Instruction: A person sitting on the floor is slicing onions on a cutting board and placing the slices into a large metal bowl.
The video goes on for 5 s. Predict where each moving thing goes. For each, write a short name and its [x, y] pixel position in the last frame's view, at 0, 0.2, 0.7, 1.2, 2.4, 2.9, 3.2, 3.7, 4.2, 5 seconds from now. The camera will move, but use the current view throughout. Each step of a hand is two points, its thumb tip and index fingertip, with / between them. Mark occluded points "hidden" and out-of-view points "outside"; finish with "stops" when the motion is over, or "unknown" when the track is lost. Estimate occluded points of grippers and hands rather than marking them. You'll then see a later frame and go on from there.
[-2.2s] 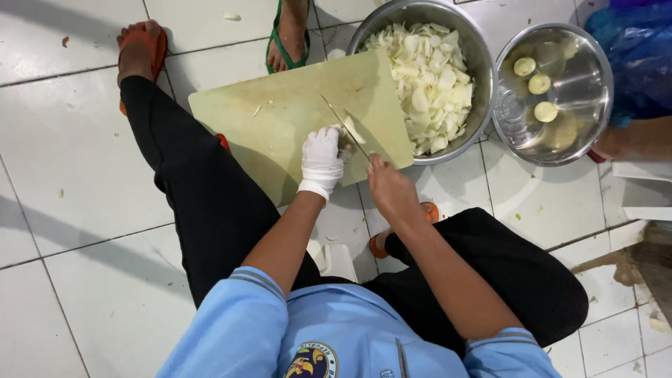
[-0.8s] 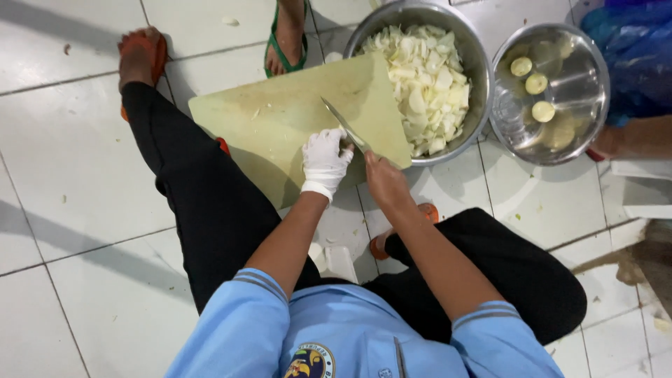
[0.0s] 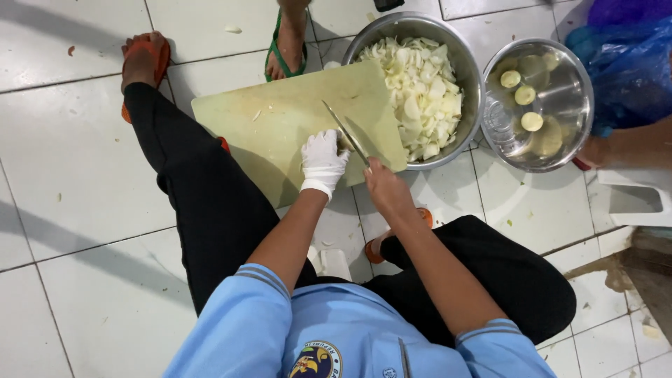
kitchen knife with pale handle: [352, 139] [350, 140] [351, 138] [354, 135] [359, 137] [388, 127] [380, 133] [388, 139] [379, 138] [387, 137]
small onion piece: [342, 142] [341, 141] [342, 136] [342, 135] [350, 131] [369, 123] [369, 123] [367, 133] [360, 133] [349, 142]
bunch of onion slices: [361, 140] [361, 140] [361, 140] [361, 140] [361, 140] [396, 131] hidden hidden hidden hidden
left hand: [347, 150]/[339, 141] [347, 151]/[338, 141] [346, 147]/[342, 142] [347, 142]/[340, 136] [353, 140]/[349, 130] [364, 137]/[357, 125] [368, 132]/[370, 127] [364, 142]/[357, 138] [362, 139]/[363, 144] [345, 145]/[346, 143]
right hand: [368, 172]/[371, 164] [367, 171]/[371, 162] [366, 167]/[369, 156] [368, 164]/[371, 156] [372, 170]/[373, 152] [394, 157]/[399, 150] [389, 162]/[393, 154] [394, 166]/[395, 160] [382, 168]/[385, 164] [392, 164]/[392, 161]

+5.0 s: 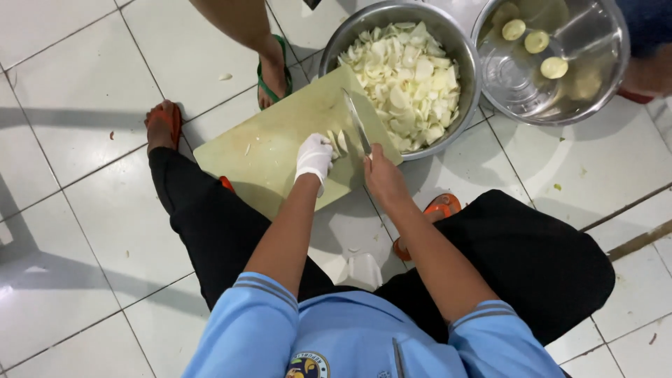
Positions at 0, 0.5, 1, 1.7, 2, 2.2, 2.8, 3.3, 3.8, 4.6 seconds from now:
kitchen knife with pale handle: [360, 131] [409, 97] [493, 108] [509, 101] [528, 67] [528, 54] [525, 49] [473, 127] [434, 133] [322, 170]
small onion piece: [332, 145] [345, 134] hidden hidden hidden hidden hidden hidden hidden hidden
peeled whole onion: [553, 67] [553, 67] [553, 67] [553, 67] [553, 67] [553, 67] [484, 84] [408, 102] [297, 153] [306, 212]
left hand: [328, 149]/[330, 147] [344, 153]/[355, 133] [379, 159]/[386, 123] [376, 143]/[385, 121] [378, 142]/[383, 123] [379, 138]/[383, 121] [385, 132]/[389, 114] [397, 128]/[367, 89] [291, 138]/[289, 133] [342, 225]/[308, 176]
right hand: [372, 156]/[373, 153] [422, 122]/[425, 117] [503, 132]/[509, 122] [518, 116]/[521, 112] [537, 82]/[537, 80] [537, 66]/[539, 63] [535, 57]/[536, 61] [519, 138]/[505, 132] [492, 156]/[481, 144] [342, 212]/[337, 195]

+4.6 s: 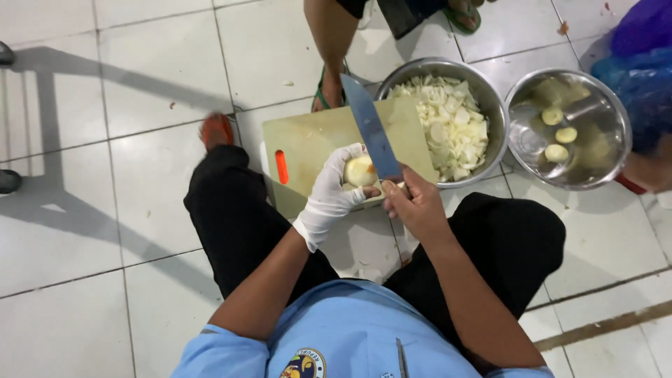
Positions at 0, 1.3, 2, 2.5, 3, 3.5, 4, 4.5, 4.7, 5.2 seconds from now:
kitchen knife with pale handle: [378, 145] [405, 143] [397, 179] [354, 154] [342, 150] [330, 140] [337, 159] [327, 157] [331, 163] [335, 163]
peeled whole onion: [360, 171] [330, 170] [334, 150] [339, 154] [331, 153] [336, 145] [338, 162] [327, 165] [324, 168] [328, 164]
left hand: [383, 194]/[364, 147] [343, 187]/[321, 153] [327, 139]/[327, 135] [342, 163]/[334, 144] [342, 159]/[332, 152] [342, 157]/[331, 153] [329, 174]/[315, 153] [341, 167]/[328, 157] [336, 170]/[328, 161] [330, 171]/[328, 158]
right hand: [385, 183]/[383, 170] [411, 168]/[404, 147] [396, 185]/[395, 180] [365, 177]/[369, 170] [358, 169]/[363, 170] [344, 154]/[349, 165] [350, 182]/[352, 180] [341, 178]/[344, 181] [345, 183]/[345, 177] [347, 185]/[351, 182]

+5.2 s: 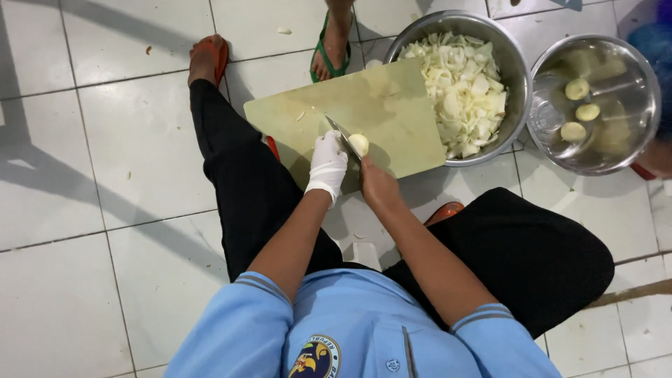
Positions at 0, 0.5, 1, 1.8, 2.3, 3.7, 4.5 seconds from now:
kitchen knife with pale handle: [349, 145] [351, 139] [396, 138] [417, 139] [411, 125] [413, 113] [407, 113]
peeled whole onion: [340, 145] [342, 135] [353, 109] [399, 126] stops
left hand: [342, 153]/[341, 138] [346, 150]/[342, 134] [349, 121]/[349, 105] [390, 133]/[393, 122] [396, 134]/[398, 129] [395, 132]/[397, 129] [392, 132]/[393, 131]
right hand: [361, 170]/[365, 165] [360, 144]/[366, 160] [395, 166]/[399, 152] [422, 171]/[425, 160] [414, 166]/[416, 152] [424, 140]/[420, 153] [420, 136]/[413, 151]

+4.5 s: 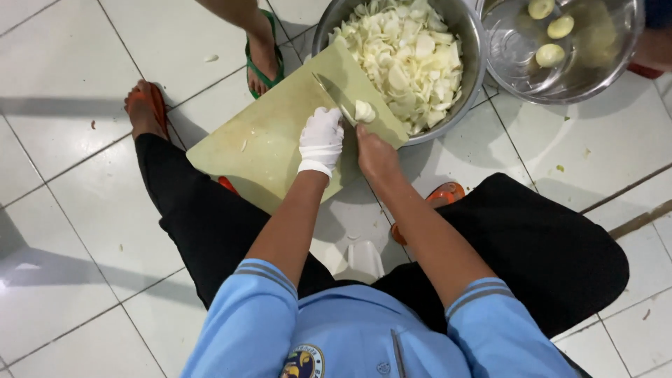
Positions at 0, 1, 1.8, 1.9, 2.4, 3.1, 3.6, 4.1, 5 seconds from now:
kitchen knife with pale handle: [340, 105] [345, 108] [333, 109] [335, 110] [335, 118] [334, 116] [331, 115] [332, 117] [367, 119]
peeled whole onion: [341, 119] [338, 120] [334, 122] [334, 121] [332, 125] [331, 124] [327, 123] [323, 126] hidden
left hand: [337, 127]/[337, 125] [334, 126]/[335, 128] [331, 129]/[332, 130] [330, 130]/[332, 131] [329, 131]/[328, 132] [329, 129]/[328, 132] [327, 127]/[326, 130] [330, 132]/[322, 124] [318, 166]/[316, 142]
right hand: [359, 126]/[362, 140] [360, 133]/[362, 122] [359, 142]/[359, 131] [363, 130]/[363, 136] [358, 143]/[358, 134] [352, 149]/[352, 131] [352, 149]/[354, 132] [351, 145]/[350, 132] [373, 134]/[370, 138]

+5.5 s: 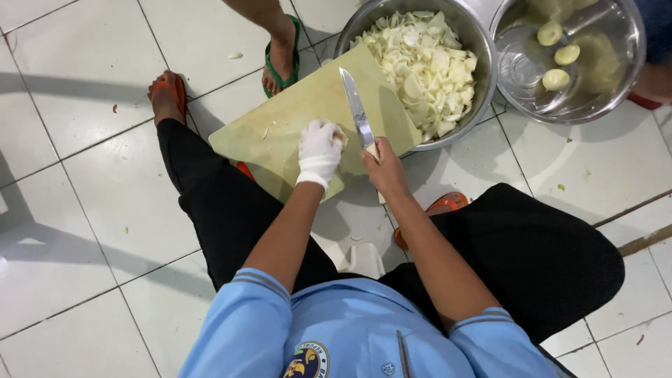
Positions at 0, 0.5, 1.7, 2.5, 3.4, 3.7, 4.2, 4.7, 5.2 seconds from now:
kitchen knife with pale handle: [362, 123] [374, 122] [342, 129] [337, 133] [335, 129] [336, 125] [359, 115] [337, 126] [336, 130]
few onion slices: hidden hidden [358, 130] [358, 130] [358, 130] [358, 130] [365, 113] [373, 101] [373, 101]
left hand: [340, 139]/[340, 137] [214, 72]/[219, 62] [336, 154]/[337, 141] [337, 162]/[336, 150] [334, 159]/[334, 148] [334, 159]/[335, 150] [338, 160]/[336, 153] [337, 155]/[335, 146] [338, 156]/[333, 148]
right hand: [365, 151]/[369, 144] [377, 153]/[379, 142] [362, 146]/[360, 162] [357, 166]/[356, 160] [355, 141]/[356, 164] [358, 141]/[355, 153] [372, 138]/[376, 154] [355, 142]/[357, 159] [358, 151]/[360, 159]

